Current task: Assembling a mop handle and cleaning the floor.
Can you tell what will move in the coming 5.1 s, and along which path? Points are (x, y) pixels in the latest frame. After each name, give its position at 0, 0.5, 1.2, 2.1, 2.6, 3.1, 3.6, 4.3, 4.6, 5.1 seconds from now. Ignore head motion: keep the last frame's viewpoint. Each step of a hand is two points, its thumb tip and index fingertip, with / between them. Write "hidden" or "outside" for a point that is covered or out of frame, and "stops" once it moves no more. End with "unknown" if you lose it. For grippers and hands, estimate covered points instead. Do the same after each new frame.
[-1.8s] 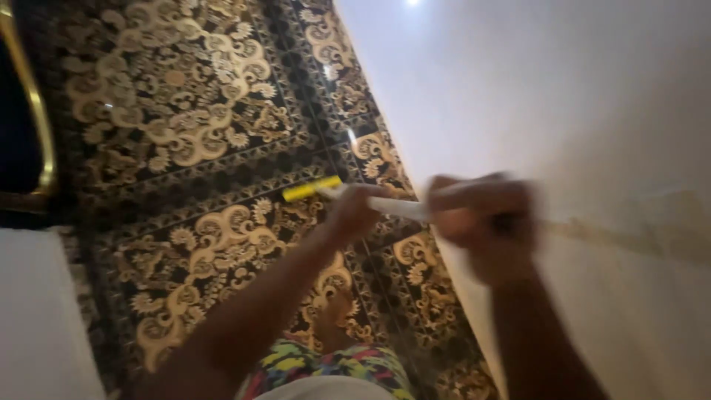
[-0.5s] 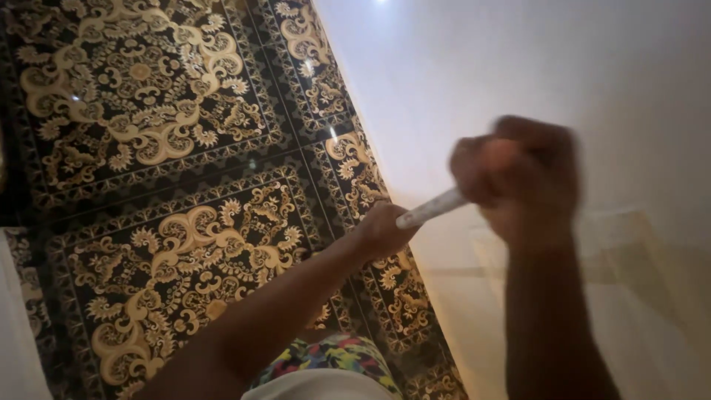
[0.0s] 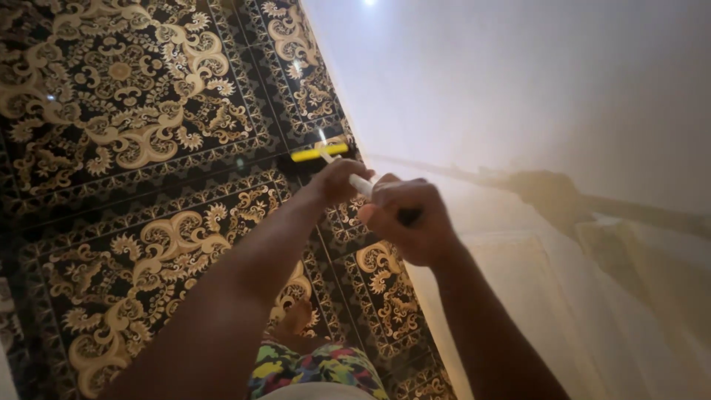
broom with white handle and yellow head: (358, 183) (274, 197) outside outside outside outside outside outside outside outside
left hand: (371, 179)/(369, 186) (299, 201)/(295, 216) (97, 109)/(103, 125) outside outside outside outside outside outside outside
right hand: (366, 214)/(389, 233) (258, 149)/(288, 185) outside outside outside outside outside outside outside outside

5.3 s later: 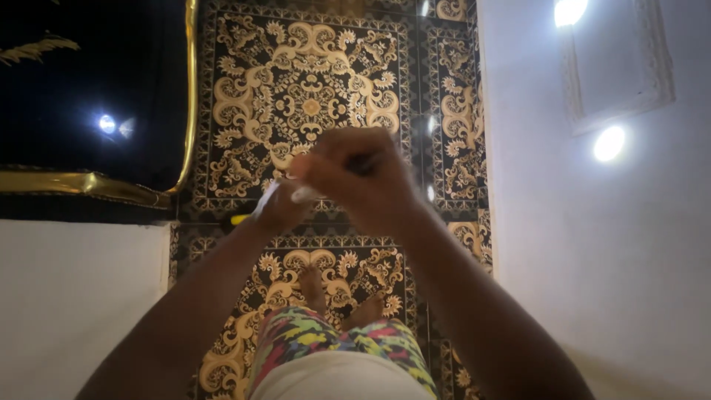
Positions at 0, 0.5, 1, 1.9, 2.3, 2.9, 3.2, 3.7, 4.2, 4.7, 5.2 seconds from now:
broom with white handle and yellow head: (301, 196) (336, 156) (483, 111) (557, 67) (511, 15) outside outside outside outside outside outside
left hand: (313, 184)/(318, 190) (355, 146)/(346, 158) (460, 128)/(453, 126) (517, 99)/(505, 108) (491, 44)/(480, 50) (475, 16)/(468, 21) outside outside/(532, 6) outside outside outside
right hand: (309, 164)/(325, 186) (348, 197)/(383, 205) (563, 53)/(564, 85) outside/(686, 29) outside/(574, 3) outside outside outside outside outside outside

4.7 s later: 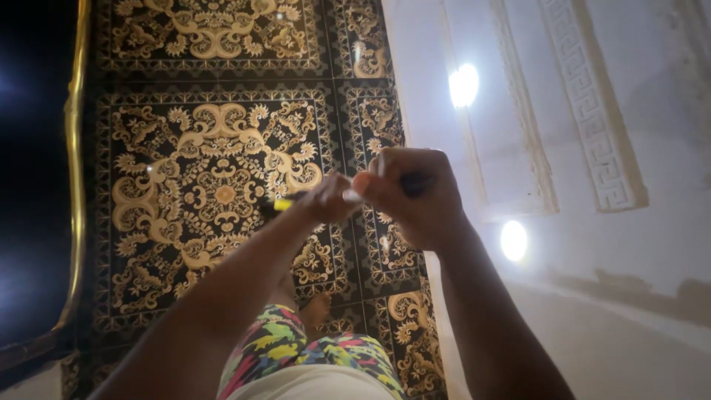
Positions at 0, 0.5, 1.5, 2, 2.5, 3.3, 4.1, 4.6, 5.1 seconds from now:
broom with white handle and yellow head: (350, 196) (328, 103) (306, 20) (340, 20) outside outside outside (99, 20) outside
left hand: (363, 197)/(360, 201) (347, 117)/(349, 128) (335, 61)/(337, 71) (356, 52)/(346, 56) (462, 46)/(454, 58) (445, 20)/(433, 35) (299, 32)/(288, 45) (180, 77)/(180, 91) (75, 108)/(74, 125)
right hand: (361, 180)/(392, 203) (338, 66)/(343, 84) outside outside outside outside outside outside outside

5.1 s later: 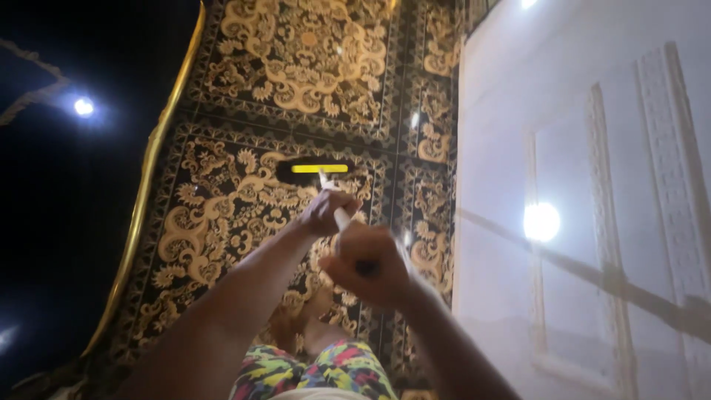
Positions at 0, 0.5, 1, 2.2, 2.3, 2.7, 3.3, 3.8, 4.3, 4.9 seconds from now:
broom with white handle and yellow head: (341, 218) outside outside outside outside outside outside outside outside outside
left hand: (359, 203)/(347, 212) (276, 384)/(275, 391) outside outside outside outside outside outside outside outside
right hand: (330, 261)/(362, 276) outside outside unknown

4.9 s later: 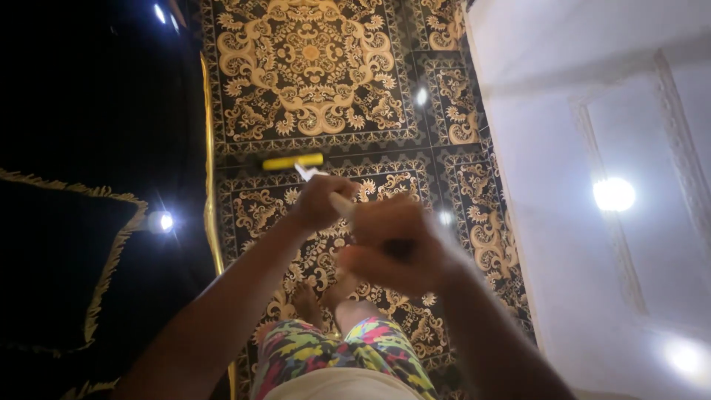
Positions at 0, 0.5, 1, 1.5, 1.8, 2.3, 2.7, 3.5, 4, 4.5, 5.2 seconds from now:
broom with white handle and yellow head: (339, 203) (385, 161) (451, 130) (442, 117) (407, 65) outside outside outside (501, 22) (619, 51) (574, 38)
left hand: (354, 189)/(340, 206) (394, 168)/(383, 173) (439, 138)/(429, 151) (426, 138)/(419, 144) (407, 85)/(391, 95) (407, 43)/(400, 60) (380, 29)/(378, 38) (436, 52)/(432, 64) (490, 56)/(484, 62) (573, 83)/(564, 94) (552, 66)/(540, 74)
right hand: (346, 256)/(381, 261) (416, 142)/(450, 166) (532, 124)/(549, 142) (500, 76)/(522, 99) (429, 50)/(458, 60) outside outside outside outside outside outside/(639, 26)

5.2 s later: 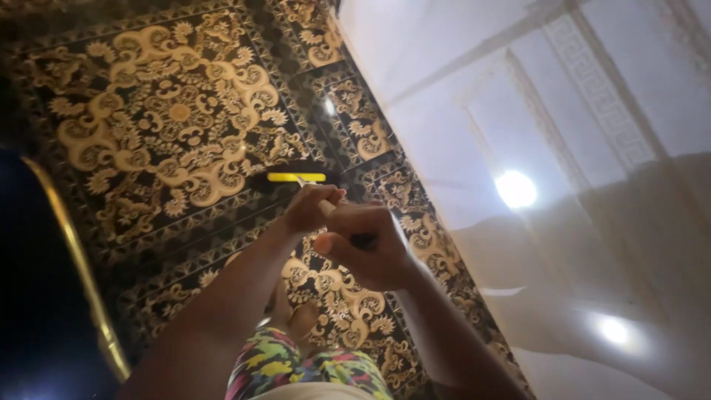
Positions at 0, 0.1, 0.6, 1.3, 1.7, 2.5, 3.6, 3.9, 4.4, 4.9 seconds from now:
broom with white handle and yellow head: (325, 208) (331, 196) (343, 190) (475, 142) (493, 164) (466, 101) (430, 40) (445, 30) outside outside
left hand: (345, 196)/(337, 204) (350, 185)/(345, 194) (361, 198)/(361, 207) (448, 143)/(449, 146) (459, 163)/(460, 167) (457, 123)/(448, 128) (431, 66)/(433, 61) (441, 63)/(436, 60) (517, 26)/(516, 30) (476, 22)/(472, 26)
right hand: (324, 243)/(351, 252) (335, 220)/(340, 228) (349, 133)/(369, 165) (605, 101)/(593, 126) (565, 163)/(585, 173) (533, 57)/(548, 77) outside outside/(508, 7) outside outside

